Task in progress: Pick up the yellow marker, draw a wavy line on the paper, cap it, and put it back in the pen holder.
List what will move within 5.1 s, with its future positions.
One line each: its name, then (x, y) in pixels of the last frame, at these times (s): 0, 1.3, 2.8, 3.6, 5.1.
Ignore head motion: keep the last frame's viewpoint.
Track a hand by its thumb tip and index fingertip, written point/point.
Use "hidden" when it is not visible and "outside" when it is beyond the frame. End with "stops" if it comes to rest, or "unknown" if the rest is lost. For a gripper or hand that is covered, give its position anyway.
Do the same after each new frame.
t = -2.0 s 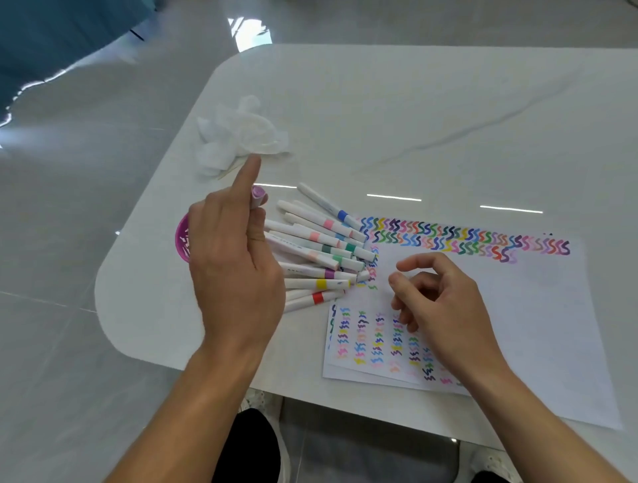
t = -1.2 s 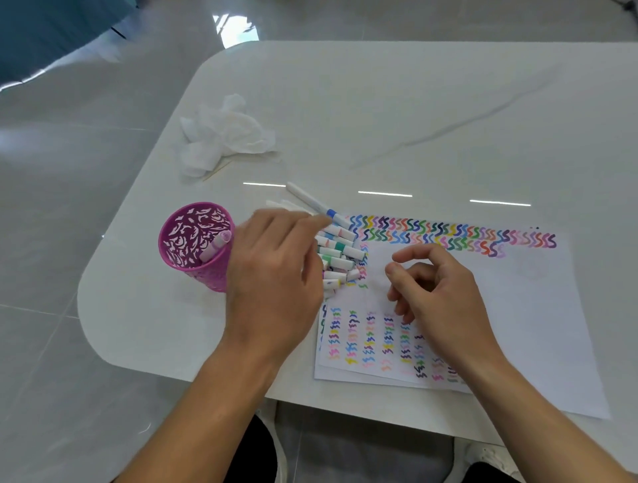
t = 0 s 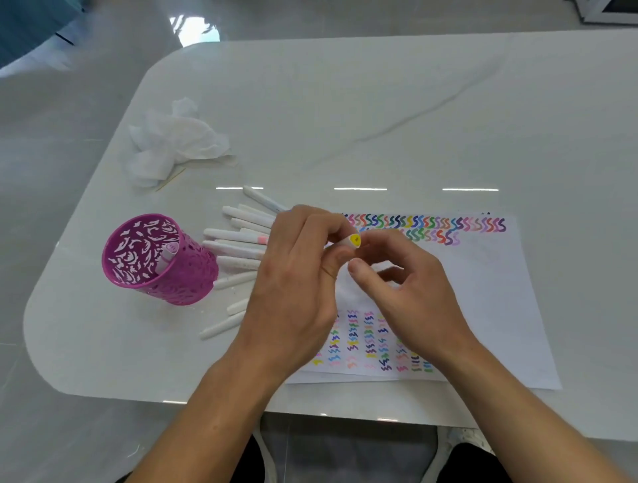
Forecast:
white marker with yellow band: (344, 245) (437, 272) (473, 248) (526, 253) (549, 247)
left hand: (338, 242)/(345, 236) (395, 259)/(412, 264) (399, 258)/(407, 257) (401, 268)/(406, 267) (396, 270)/(401, 264)
right hand: (353, 260)/(349, 244) (407, 265)/(431, 284) (471, 250)/(463, 224) (492, 238)/(499, 245) (511, 236)/(526, 223)

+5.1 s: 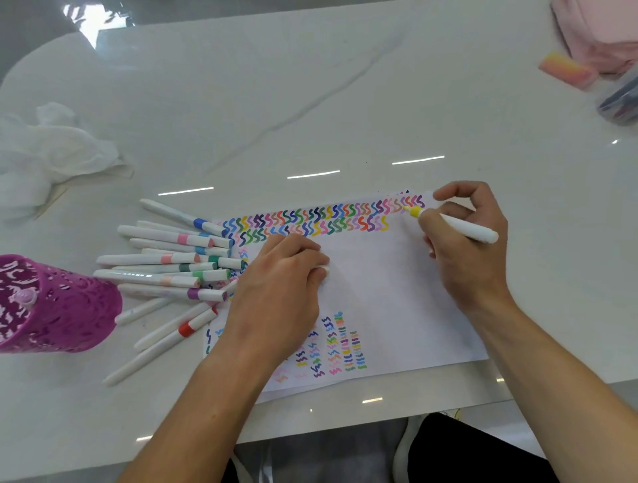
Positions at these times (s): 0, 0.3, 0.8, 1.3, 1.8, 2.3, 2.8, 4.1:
white marker with yellow band: (454, 224) (430, 209) (391, 216) (377, 221) (361, 226) (337, 225) (165, 238) hidden
left hand: (319, 267)/(325, 259) (322, 241)/(332, 225) (304, 235)/(318, 225) (312, 241)/(331, 233) (300, 242)/(318, 234) (291, 235)/(300, 230) (172, 232)/(164, 211) (57, 279)/(35, 243)
right hand: (424, 215)/(436, 199) (390, 200)/(399, 197) (363, 213)/(357, 218) (354, 219)/(348, 227) (335, 227)/(323, 234) (322, 225)/(313, 228) (282, 273)/(288, 253) (283, 279)/(278, 268)

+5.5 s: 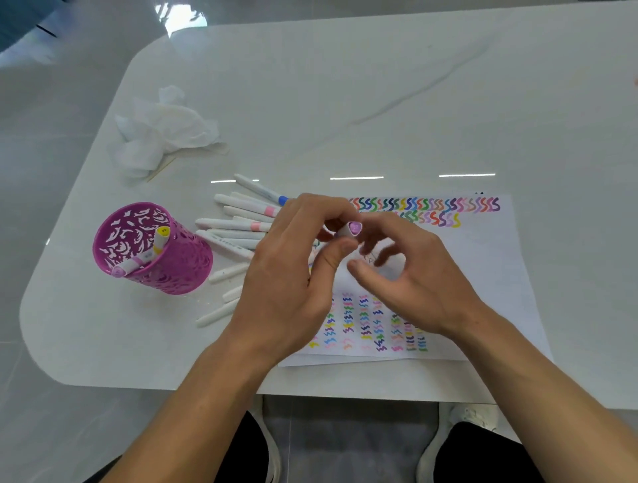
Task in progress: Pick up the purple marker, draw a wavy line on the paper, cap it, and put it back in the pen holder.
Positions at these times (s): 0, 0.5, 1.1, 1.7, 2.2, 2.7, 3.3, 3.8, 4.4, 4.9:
white marker with purple band: (348, 232) (392, 231) (421, 254) (452, 251) (491, 205) (532, 227) (512, 234) (516, 237) (494, 209) (469, 208)
left hand: (345, 235)/(358, 218) (360, 224)/(376, 208) (385, 241)/(398, 240) (400, 235)/(412, 231) (396, 231)/(401, 222) (390, 250)/(392, 240) (389, 252)/(392, 240) (389, 252)/(392, 236) (391, 239)/(392, 227) (374, 220)/(386, 223)
right hand: (352, 261)/(347, 225) (375, 235)/(376, 221) (399, 246)/(415, 262) (424, 237)/(463, 267) (486, 210)/(469, 201) (499, 205)/(483, 211) (477, 216)/(494, 224) (478, 226)/(497, 233) (457, 209)/(458, 202) (439, 192)/(437, 199)

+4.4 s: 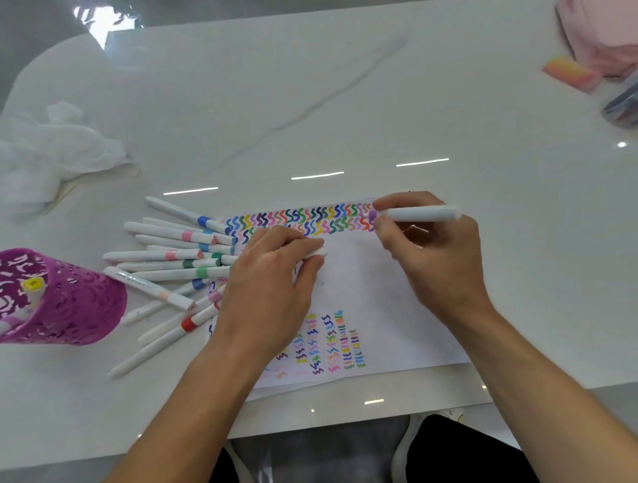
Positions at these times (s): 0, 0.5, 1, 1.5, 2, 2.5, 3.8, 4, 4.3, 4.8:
white marker with purple band: (412, 214) (376, 221) (355, 224) (352, 224) (354, 228) (336, 240) (127, 245) (18, 236) outside (6, 259)
left hand: (317, 254)/(319, 240) (293, 238)/(307, 239) (295, 246)/(315, 235) (289, 246)/(307, 235) (288, 249)/(306, 236) (276, 254)/(291, 258) (86, 219)/(66, 179) outside outside (19, 281)/(22, 250)
right hand: (378, 216)/(377, 209) (345, 207)/(343, 215) (325, 217)/(327, 227) (320, 223)/(325, 238) (312, 230)/(316, 244) (339, 207)/(334, 229) (291, 248)/(296, 256) (286, 255)/(294, 267) (283, 253)/(290, 264) (277, 248)/(283, 261)

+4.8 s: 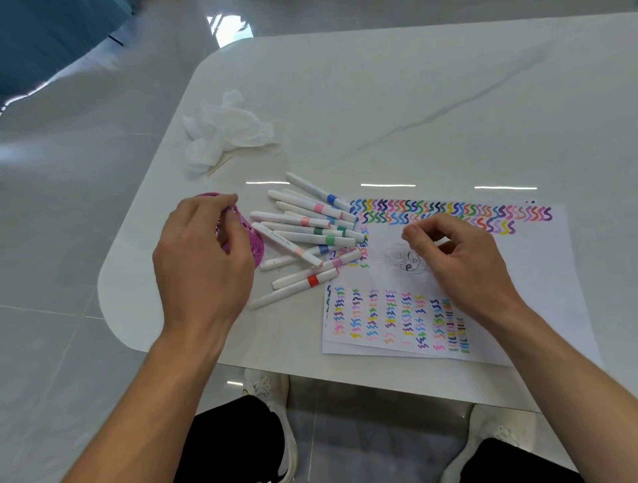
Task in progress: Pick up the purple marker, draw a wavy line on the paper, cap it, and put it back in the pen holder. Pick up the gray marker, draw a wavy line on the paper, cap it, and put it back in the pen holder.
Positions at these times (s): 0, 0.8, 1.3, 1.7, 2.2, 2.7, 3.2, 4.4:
white marker with purple band: (235, 193) (234, 214) stops
white marker with pale peach band: (287, 244) (309, 257) (335, 239) (402, 218) (447, 231) (474, 251) (498, 241) (591, 237)
left hand: (230, 212)/(230, 191) (302, 258)/(318, 242) (331, 237)/(336, 230) (401, 224)/(413, 201) (437, 222)/(436, 209) (443, 233)/(462, 237) (452, 221)/(466, 217) (433, 243)/(443, 222)
right hand: (406, 228)/(406, 241) (416, 230)/(416, 244) (413, 232)/(416, 246) (419, 237)/(420, 244) (437, 233)/(438, 222) (456, 240)/(469, 262) (489, 230)/(484, 227) (555, 221)/(560, 225)

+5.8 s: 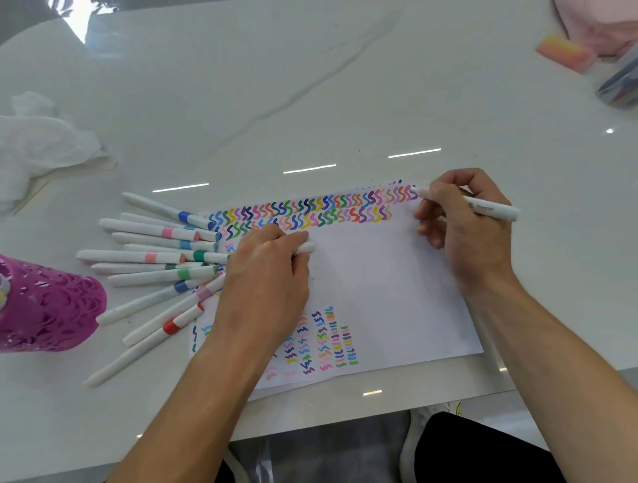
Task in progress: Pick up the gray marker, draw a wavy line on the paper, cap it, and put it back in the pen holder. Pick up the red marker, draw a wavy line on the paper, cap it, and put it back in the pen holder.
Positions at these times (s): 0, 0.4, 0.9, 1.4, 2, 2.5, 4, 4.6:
white marker with pale peach band: (467, 203) (418, 188) (369, 200) (343, 211) (307, 196) (119, 209) hidden (6, 275)
left hand: (304, 241)/(306, 241) (294, 235)/(307, 212) (277, 230)/(302, 228) (289, 238)/(307, 235) (260, 209)/(261, 192) (84, 211)/(78, 189) (112, 280)/(112, 247) (188, 313)/(182, 308)
right hand: (427, 187)/(440, 190) (382, 186)/(374, 184) (341, 199)/(335, 208) (325, 208)/(321, 221) (314, 209)/(314, 212) (302, 240)/(303, 244) (319, 243)/(303, 231) (318, 240)/(305, 230)

